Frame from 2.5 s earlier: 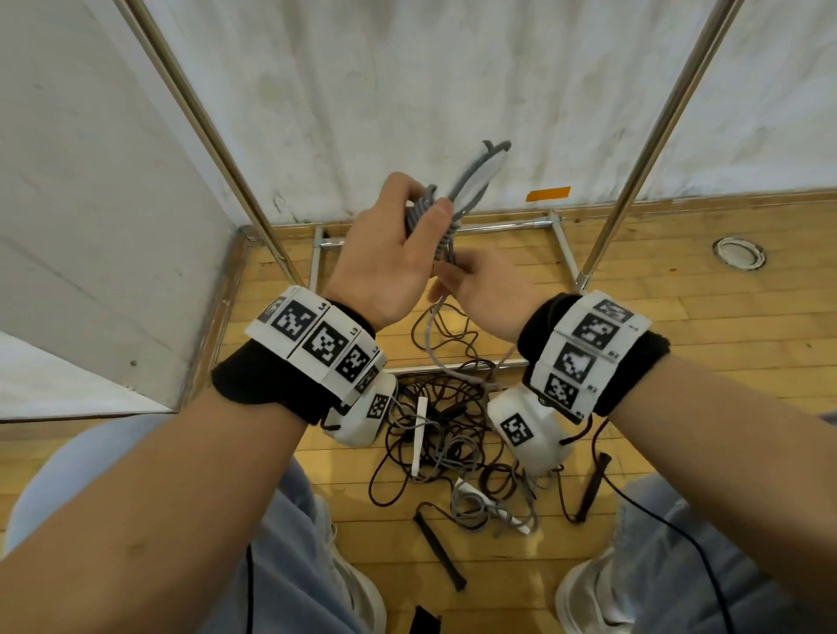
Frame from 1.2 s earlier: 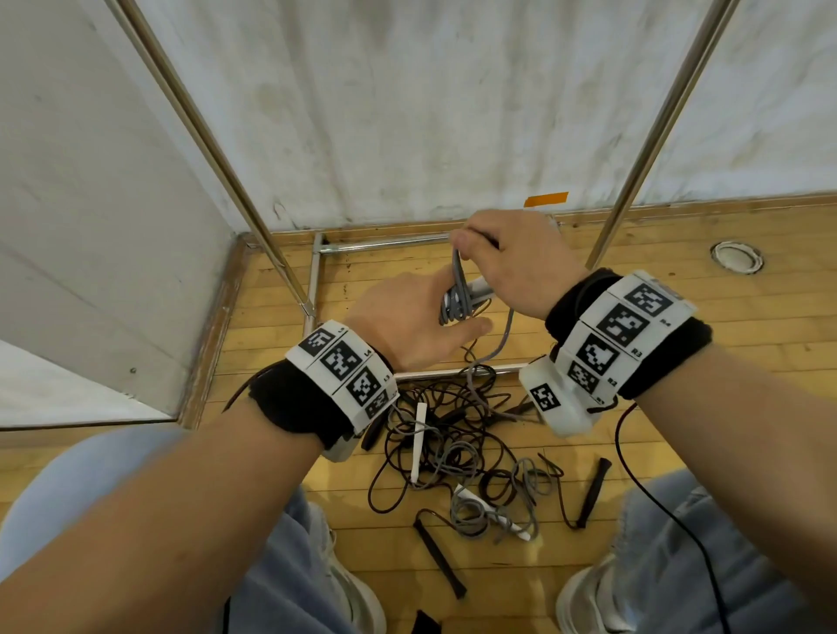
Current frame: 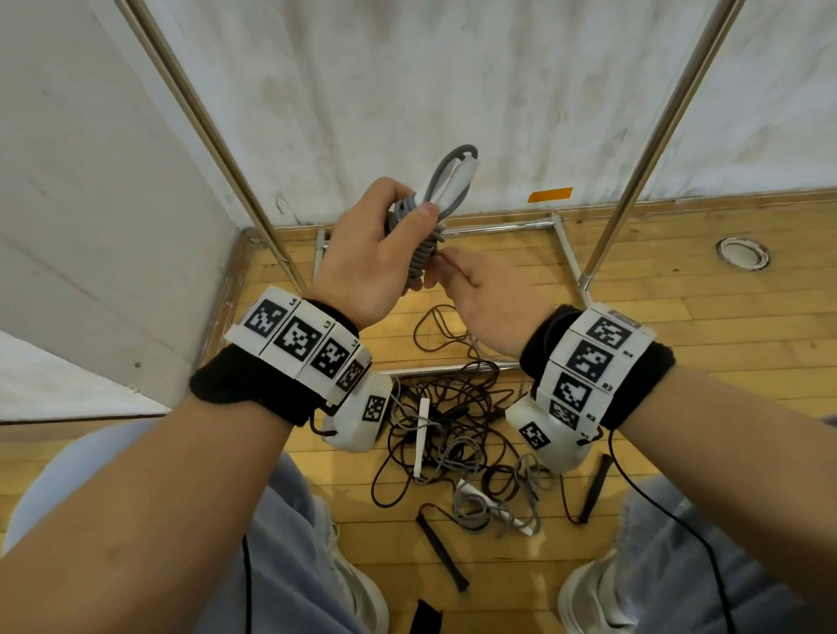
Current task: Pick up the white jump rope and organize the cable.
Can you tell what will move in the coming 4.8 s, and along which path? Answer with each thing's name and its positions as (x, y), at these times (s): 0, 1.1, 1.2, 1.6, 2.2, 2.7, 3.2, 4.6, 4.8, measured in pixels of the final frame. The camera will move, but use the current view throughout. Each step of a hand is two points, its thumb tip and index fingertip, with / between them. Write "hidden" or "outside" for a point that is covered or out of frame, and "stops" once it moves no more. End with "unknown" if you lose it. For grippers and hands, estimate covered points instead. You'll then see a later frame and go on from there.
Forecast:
white-handled jump rope with gray cord: (421, 229) (455, 294) (455, 292) (449, 255) (423, 235) (403, 233) (403, 254) (414, 218) (417, 221)
left hand: (428, 202)/(423, 213) (493, 309)/(456, 305) (490, 299)/(459, 302) (476, 257)/(461, 250) (444, 236)/(435, 215) (417, 238)/(400, 218) (421, 261)/(416, 234) (441, 211)/(427, 228) (450, 215)/(429, 228)
right hand: (437, 261)/(424, 281) (448, 247)/(476, 278) (450, 243)/(481, 276) (480, 235)/(469, 243) (443, 260)/(430, 275) (436, 267)/(444, 287) (427, 278)/(450, 291) (436, 243)/(428, 249) (445, 239)/(447, 264)

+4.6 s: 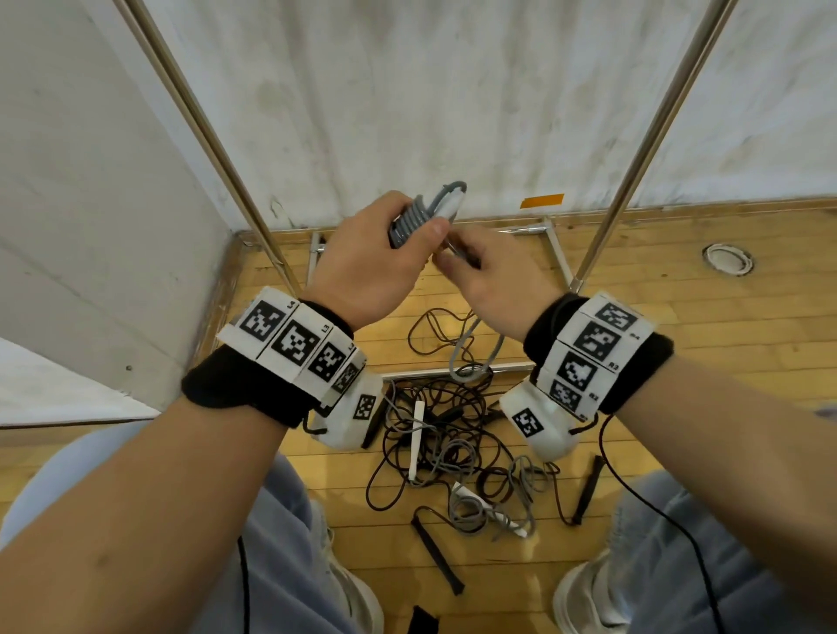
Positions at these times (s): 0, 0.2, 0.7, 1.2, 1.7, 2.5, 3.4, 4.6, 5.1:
white-handled jump rope with gray cord: (413, 221) (416, 224) (398, 230) (433, 281) (445, 261) (415, 227) (432, 242) (438, 274) (428, 240)
left hand: (441, 214)/(426, 231) (449, 218)/(428, 230) (420, 231)/(399, 207) (448, 293)/(438, 279) (480, 265)/(473, 265) (449, 219)/(423, 225) (458, 235)/(458, 217) (448, 230)/(431, 208) (442, 215)/(423, 196)
right hand: (435, 246)/(427, 252) (444, 242)/(445, 266) (436, 254)/(444, 288) (454, 258)/(465, 278) (450, 216)/(465, 239) (446, 236)/(435, 252) (463, 227)/(454, 257) (450, 234)/(441, 238) (456, 224)/(447, 237)

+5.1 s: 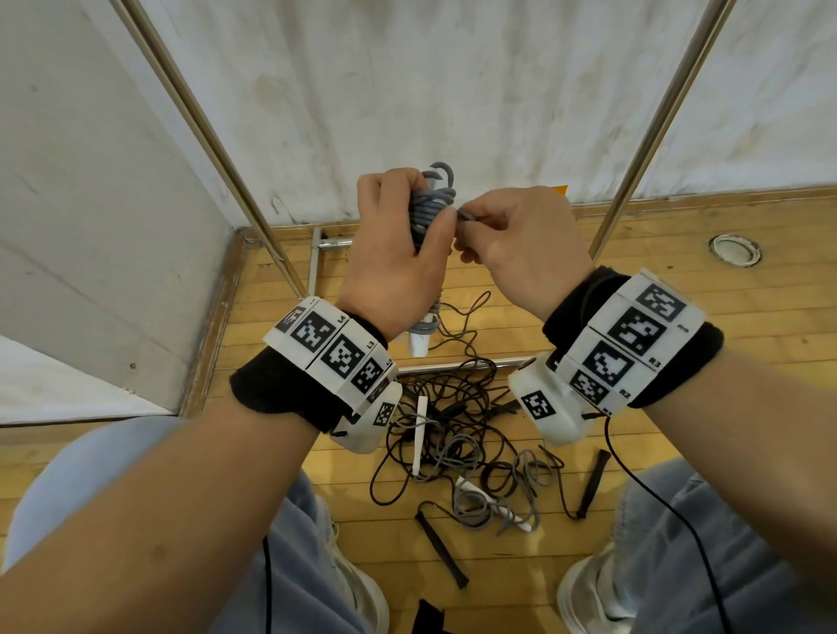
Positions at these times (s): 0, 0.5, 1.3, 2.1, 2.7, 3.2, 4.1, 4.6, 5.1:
white-handled jump rope with gray cord: (428, 235) (430, 238) (429, 273) (424, 267) (428, 274) (426, 272) (418, 264) (423, 225) (431, 263)
left hand: (442, 209)/(422, 190) (456, 253)/(434, 199) (460, 218)/(446, 193) (420, 175)/(449, 213) (431, 198)/(446, 218) (439, 201)/(449, 211) (446, 205)/(435, 199) (455, 221)/(442, 209) (455, 204)/(449, 189)
right hand: (456, 218)/(447, 232) (452, 220)/(450, 233) (456, 218)/(466, 215) (454, 239)/(452, 227) (456, 235)/(461, 222) (456, 226)/(452, 222) (450, 205)/(446, 219) (462, 213)/(456, 237) (469, 195)/(465, 217)

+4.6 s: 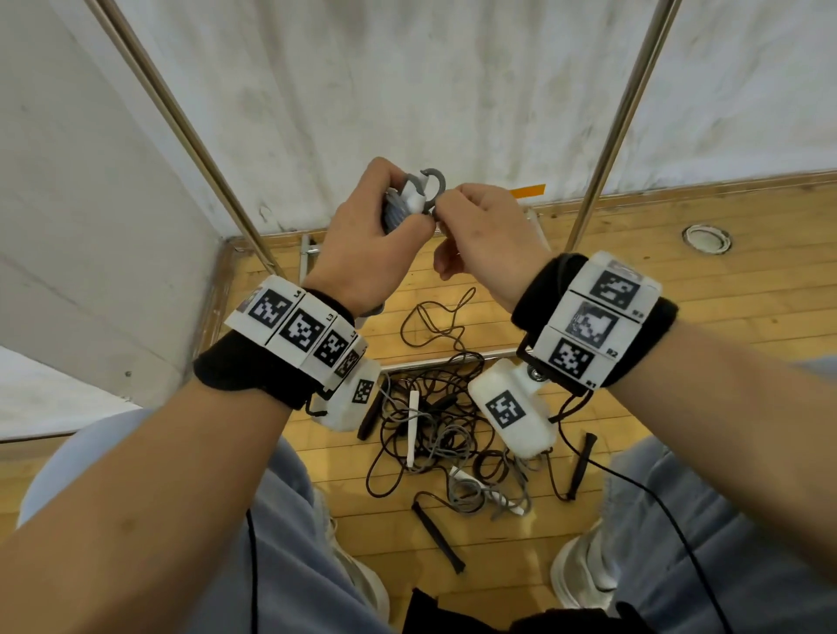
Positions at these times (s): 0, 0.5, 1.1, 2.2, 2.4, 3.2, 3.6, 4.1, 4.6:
white-handled jump rope with gray cord: (399, 216) (409, 250) (408, 252) (404, 261) (403, 262) (408, 267) (396, 245) (390, 248) (376, 188)
left hand: (427, 210)/(414, 199) (426, 194)/(420, 181) (451, 199)/(422, 197) (445, 209)/(414, 203) (439, 211)/(412, 205) (436, 218)/(436, 216) (431, 211)/(421, 221) (416, 215)/(413, 206) (368, 86)/(383, 79)
right hand: (434, 204)/(430, 226) (440, 187)/(437, 207) (449, 179)/(439, 201) (452, 184)/(439, 202) (438, 187)/(428, 202) (470, 177)/(454, 197) (457, 178)/(441, 197) (446, 168)/(431, 184) (383, 40)/(365, 39)

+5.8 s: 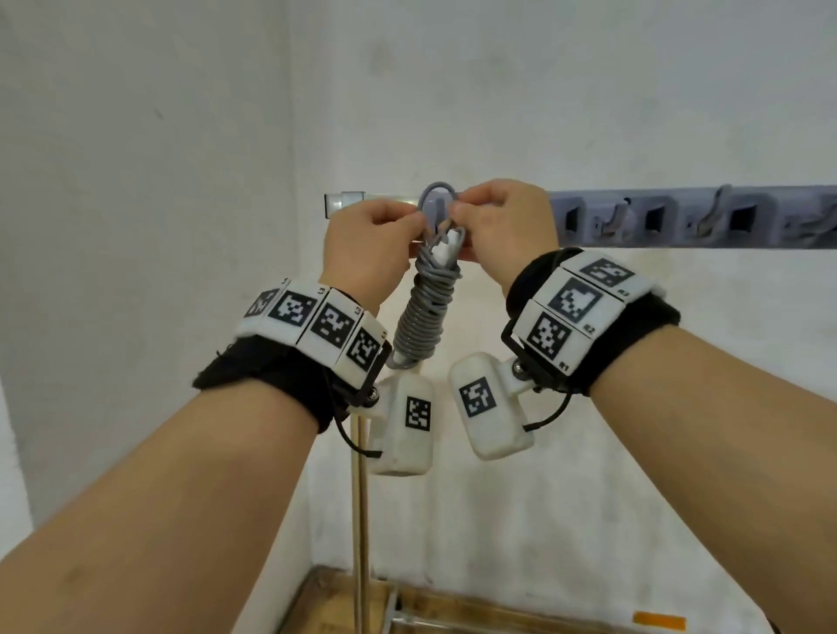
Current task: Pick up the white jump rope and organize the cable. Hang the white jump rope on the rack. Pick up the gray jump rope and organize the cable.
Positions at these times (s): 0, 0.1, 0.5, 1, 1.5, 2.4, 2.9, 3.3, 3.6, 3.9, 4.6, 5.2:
white-handled jump rope with gray cord: (428, 298) (424, 292) (432, 313) (443, 332) hidden hidden hidden hidden hidden hidden hidden hidden
left hand: (419, 221)/(431, 222) (417, 223)/(433, 224) (424, 246)/(431, 246) (493, 468)/(504, 456) outside outside outside outside outside outside outside outside
right hand: (452, 207)/(451, 209) (450, 200)/(448, 208) (453, 233)/(448, 243) (532, 444)/(527, 460) outside outside outside outside outside outside outside outside

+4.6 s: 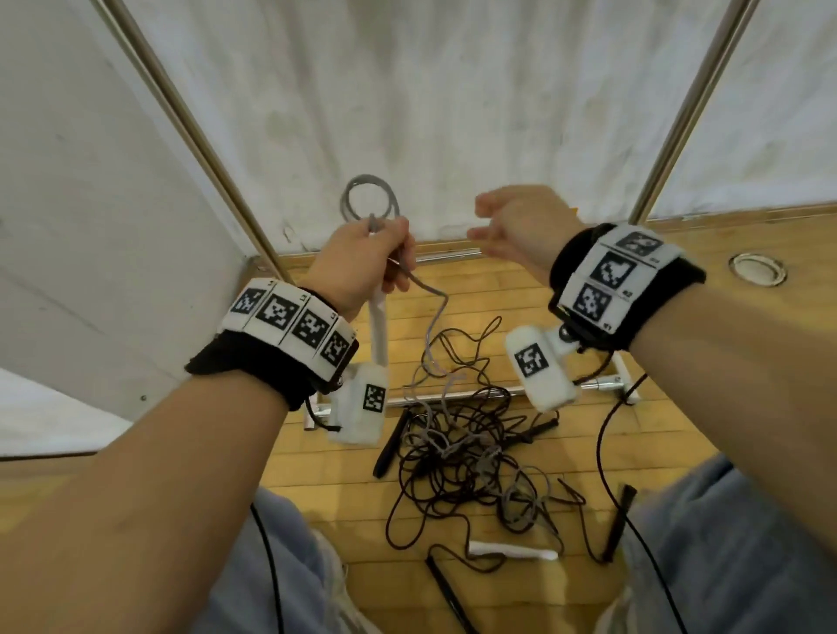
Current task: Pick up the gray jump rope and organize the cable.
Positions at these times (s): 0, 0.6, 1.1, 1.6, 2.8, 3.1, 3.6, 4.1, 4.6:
gray jump rope with white handles: (432, 340) (442, 331) (436, 340) (440, 365) (447, 321) (477, 339) (479, 329) (452, 344) (463, 319)
left hand: (402, 219)/(410, 246) (454, 246)/(445, 274) (406, 177)/(424, 201) (391, 192)/(398, 220) (324, 200)/(336, 219) (448, 283)/(452, 282) (448, 242)/(459, 268) (358, 184)/(379, 211) (462, 278)/(468, 309)
right hand: (482, 225)/(473, 212) (450, 186)/(445, 217) (423, 265)/(427, 259) (448, 258)/(446, 290) (479, 262)/(487, 294) (489, 210)/(487, 235) (486, 218)/(488, 232) (444, 340)/(438, 354) (490, 180)/(482, 189)

